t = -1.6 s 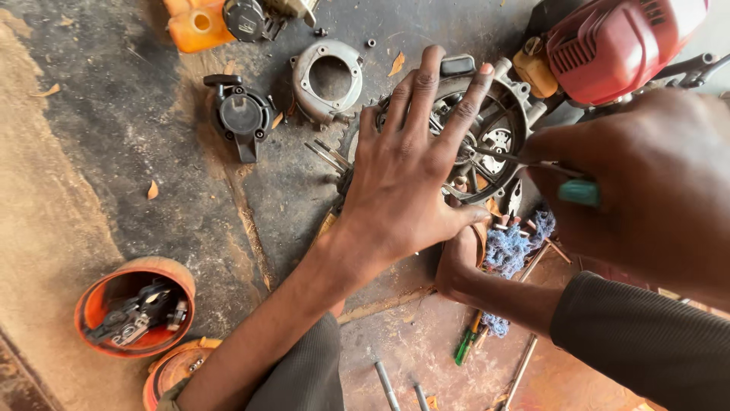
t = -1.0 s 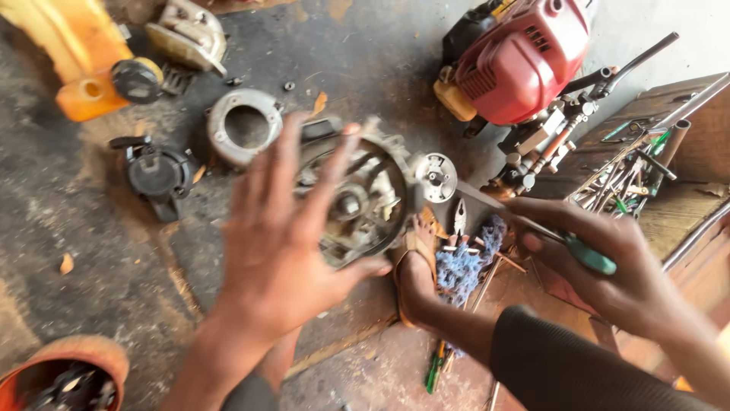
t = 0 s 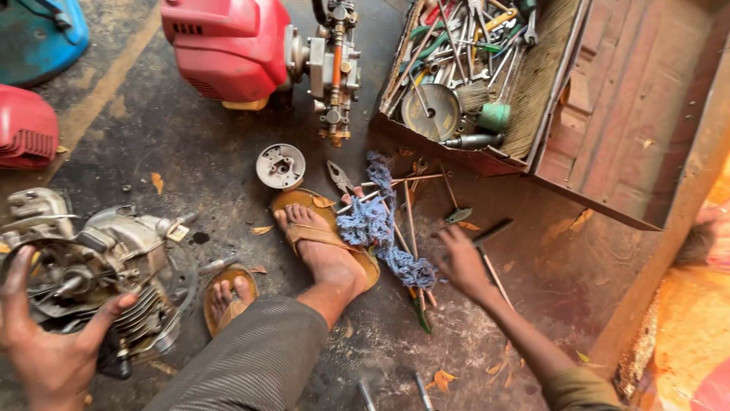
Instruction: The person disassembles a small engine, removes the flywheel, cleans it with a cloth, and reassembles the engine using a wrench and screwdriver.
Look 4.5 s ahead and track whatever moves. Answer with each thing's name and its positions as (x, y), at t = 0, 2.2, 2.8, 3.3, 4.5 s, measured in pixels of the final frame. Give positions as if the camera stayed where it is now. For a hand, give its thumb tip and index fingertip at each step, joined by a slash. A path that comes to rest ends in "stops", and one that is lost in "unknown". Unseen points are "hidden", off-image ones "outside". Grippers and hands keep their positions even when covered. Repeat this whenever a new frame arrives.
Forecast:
small metal engine block: (97, 285) (104, 304) (67, 325) (60, 320) (67, 312)
left hand: (129, 300)/(36, 269) (163, 315)/(39, 273) (93, 322)/(1, 282) (95, 312)/outside (88, 306)/outside

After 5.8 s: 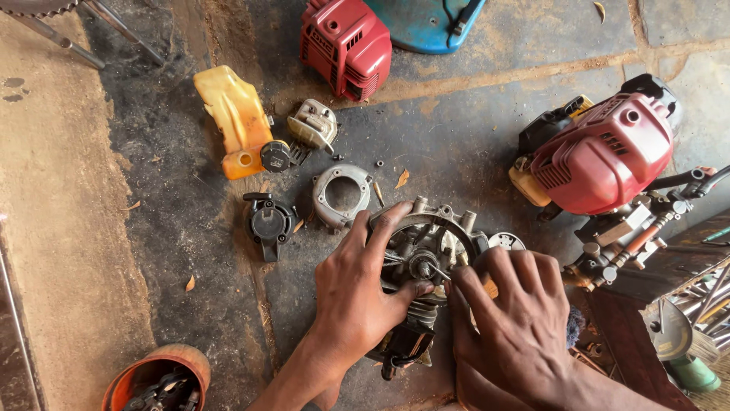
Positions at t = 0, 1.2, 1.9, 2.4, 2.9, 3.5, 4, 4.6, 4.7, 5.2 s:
small metal engine block: (424, 276) (422, 275) (421, 277) (422, 278) (406, 284) (414, 279) (412, 328) (410, 312) (413, 309) (422, 309)
left hand: (428, 287)/(405, 201) (433, 287)/(404, 198) (426, 286)/(406, 202) (426, 288)/(406, 208) (421, 287)/(407, 206) (402, 269)/(403, 209) (431, 289)/(398, 225) (416, 270)/(395, 238) (422, 274)/(395, 238) (432, 285)/(379, 232)
right hand: (454, 291)/(460, 276) (481, 293)/(468, 280) (433, 216)/(463, 225) (380, 204)/(421, 214) (408, 262)/(428, 251) (437, 289)/(444, 283) (427, 274)/(429, 269) (399, 250)/(394, 244) (392, 243)/(388, 240) (378, 241)/(375, 236)

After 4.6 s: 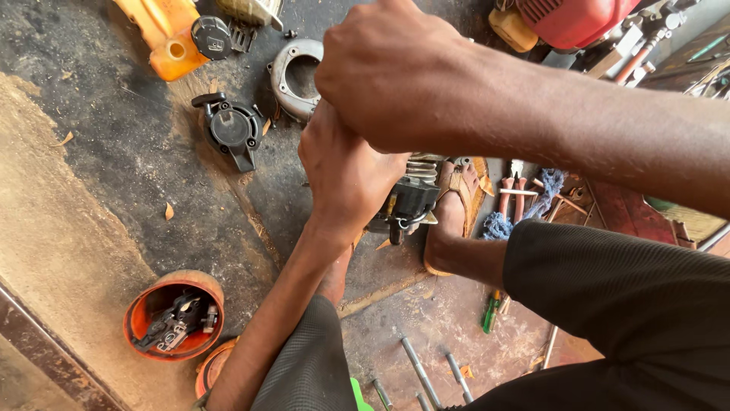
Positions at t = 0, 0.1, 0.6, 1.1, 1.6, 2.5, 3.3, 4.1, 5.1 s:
small metal engine block: (411, 177) (414, 173) (424, 170) (449, 100) (416, 118) (429, 116) (429, 123) (425, 130) (424, 131)
small screwdriver with translucent green handle: hidden hidden hidden hidden hidden (458, 112) (504, 126) (489, 112) (483, 93)
left hand: (411, 129)/(381, 93) (419, 132)/(381, 93) (431, 141)/(360, 89) (402, 111)/(350, 88) (425, 114)/(362, 69) (444, 113)/(363, 68) (411, 122)/(365, 34) (379, 137)/(368, 49) (383, 137)/(363, 47)
right hand: (388, 106)/(381, 100) (379, 98)/(373, 95) (362, 95)/(357, 88) (415, 116)/(422, 118) (474, 170)/(435, 104) (474, 144)/(471, 120) (490, 98)/(505, 36) (503, 49)/(510, 50) (476, 45)/(504, 56)

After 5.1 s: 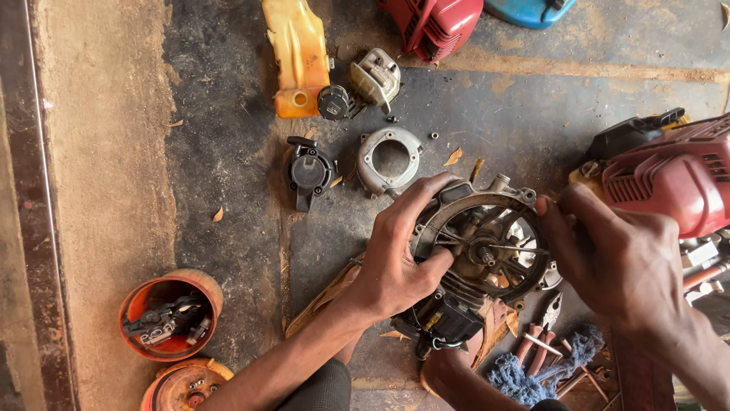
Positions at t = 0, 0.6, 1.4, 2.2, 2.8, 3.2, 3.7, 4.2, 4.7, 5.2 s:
small screwdriver with translucent green handle: (536, 250) (539, 235) (521, 274) (513, 267) (514, 276) (511, 277) (507, 283) (502, 277) (496, 270) (511, 284)
left hand: (439, 248)/(454, 178) (443, 249)/(454, 179) (442, 247)/(458, 184) (447, 252)/(462, 182) (445, 249)/(454, 178) (445, 253)/(451, 185) (439, 253)/(450, 192) (437, 251)/(441, 189) (435, 248)/(433, 184) (436, 246)/(438, 181)
right hand: (543, 212)/(564, 230) (530, 194)/(548, 195) (540, 301)/(537, 273) (531, 298)/(500, 264) (526, 292)/(519, 287) (512, 289)/(519, 279) (497, 312)/(503, 288) (446, 327)/(488, 290) (454, 332)/(481, 298) (478, 349)/(501, 296)

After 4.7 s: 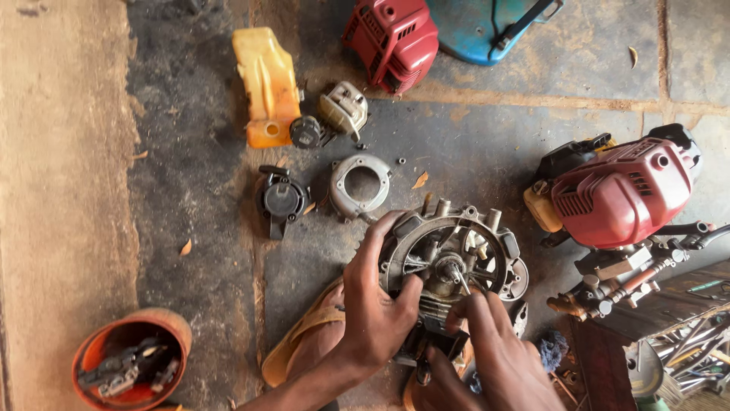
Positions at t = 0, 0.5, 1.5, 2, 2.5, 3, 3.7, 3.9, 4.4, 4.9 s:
small metal engine block: (447, 277) (451, 277) (449, 270) (453, 268) (453, 270) (452, 271) (467, 271) (444, 307) (434, 295) (443, 282)
small screwdriver with translucent green handle: (467, 290) (481, 303) (456, 305) (448, 299) (450, 288) (455, 277) hidden hidden hidden hidden
left hand: (410, 273)/(407, 211) (412, 271)/(411, 209) (384, 271)/(412, 203) (373, 268)/(414, 200) (389, 279)/(388, 222) (384, 276)/(391, 248) (409, 293)/(390, 266) (407, 285)/(397, 281) (418, 249)/(422, 221) (424, 247)/(424, 213)
right hand: (430, 355)/(454, 318) (454, 370)/(473, 316) (385, 372)/(388, 364) (321, 373)/(371, 339) (335, 288)/(347, 286) (331, 263)/(360, 286) (334, 255)/(356, 261) (388, 279)/(362, 262) (428, 211)/(406, 209) (472, 193)/(451, 196)

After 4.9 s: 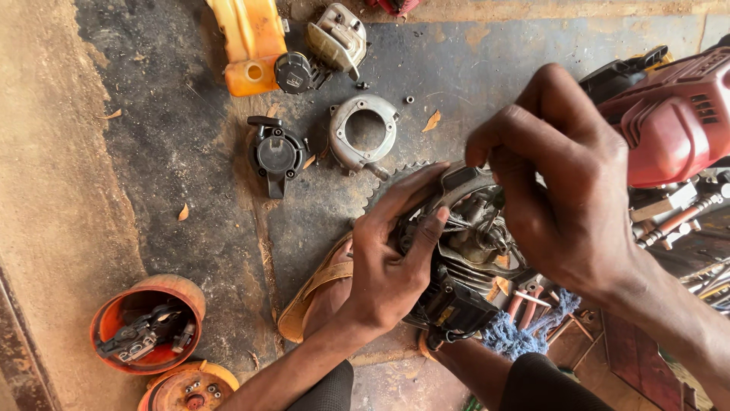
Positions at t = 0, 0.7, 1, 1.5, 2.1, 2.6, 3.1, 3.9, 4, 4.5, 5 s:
small metal engine block: (468, 251) (472, 252) (483, 244) (481, 242) (487, 248) (483, 253) (480, 257) (482, 252) (479, 253) (476, 252) (476, 244)
small screwdriver with translucent green handle: hidden (529, 188) (542, 182) (536, 205) (555, 239) (538, 264) (505, 281) (496, 289) (496, 287) (506, 291) (469, 295)
left hand: (444, 212)/(444, 168) (477, 200)/(475, 163) (474, 194)/(472, 164) (471, 193)/(469, 163) (467, 194)/(464, 165) (462, 195)/(458, 161) (459, 197)/(456, 163) (454, 199)/(447, 162) (453, 198)/(442, 159) (447, 200)/(440, 162) (440, 200)/(440, 167)
right hand: (507, 143)/(479, 150) (524, 230)/(500, 192) (526, 223)/(533, 188) (535, 219)/(545, 188) (545, 241)/(583, 244) (543, 279)/(559, 288) (508, 304)/(510, 312) (465, 349)/(491, 303) (485, 348)/(510, 310) (546, 400)/(511, 307) (459, 375)/(443, 325)

